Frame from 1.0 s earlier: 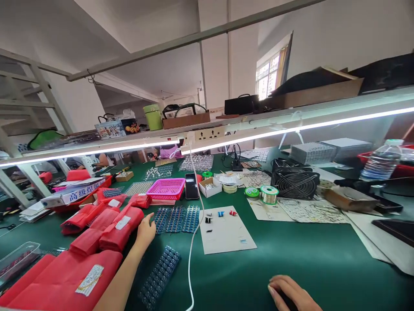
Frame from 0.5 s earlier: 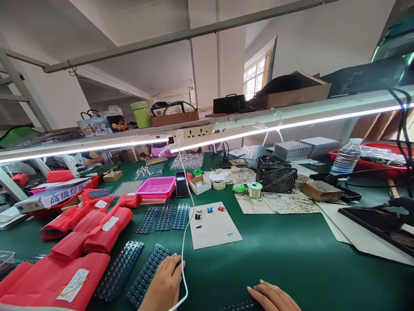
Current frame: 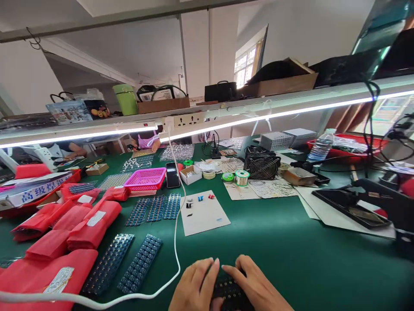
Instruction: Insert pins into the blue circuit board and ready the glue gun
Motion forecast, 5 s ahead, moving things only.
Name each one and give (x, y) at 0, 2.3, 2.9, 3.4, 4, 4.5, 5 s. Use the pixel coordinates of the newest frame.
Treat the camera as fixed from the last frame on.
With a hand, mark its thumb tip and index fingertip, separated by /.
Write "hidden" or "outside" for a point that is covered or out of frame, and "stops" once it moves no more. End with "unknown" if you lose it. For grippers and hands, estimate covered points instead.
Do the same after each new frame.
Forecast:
blue circuit board panel: hidden (229, 302) (227, 295) (229, 297) (225, 289) stops

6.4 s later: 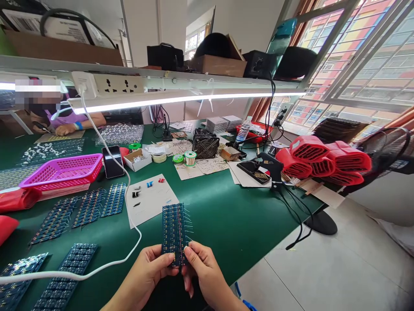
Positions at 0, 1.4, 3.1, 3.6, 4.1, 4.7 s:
blue circuit board panel: (174, 235) (174, 246) (176, 271) (178, 272) (178, 278) (176, 275)
right hand: (183, 246)/(182, 260) (184, 248)/(186, 264) (185, 251)/(191, 261) (185, 251)/(188, 258) (185, 246)/(191, 257) (182, 244)/(185, 255)

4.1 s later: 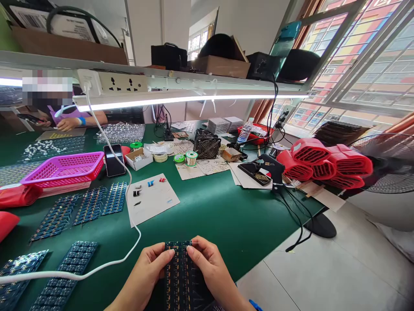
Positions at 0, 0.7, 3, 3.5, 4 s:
blue circuit board panel: (179, 277) (177, 275) hidden (188, 246) (190, 251)
black glue/soldering gun with red trigger: (272, 166) (272, 166) (270, 168) (263, 158) (256, 147)
right hand: (186, 246)/(191, 257) (183, 244)/(186, 255) (267, 174)/(268, 176) (254, 163)/(254, 166) (243, 152)/(244, 155)

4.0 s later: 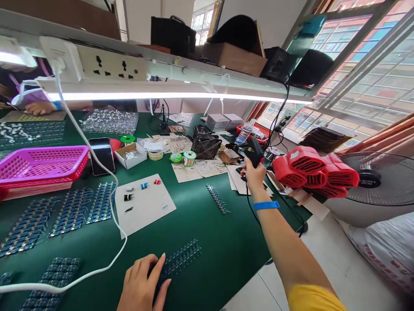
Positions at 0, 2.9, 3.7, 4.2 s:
blue circuit board panel: (180, 258) (170, 266) stops
black glue/soldering gun with red trigger: (254, 152) (236, 238) (238, 307) (233, 285)
small metal pin: hidden (128, 210) outside outside
left hand: (160, 279)/(159, 259) (139, 216)/(131, 221) outside/(191, 309) outside
right hand: (241, 156)/(241, 159) (227, 245)/(219, 240) outside/(200, 292) (214, 292)/(210, 276)

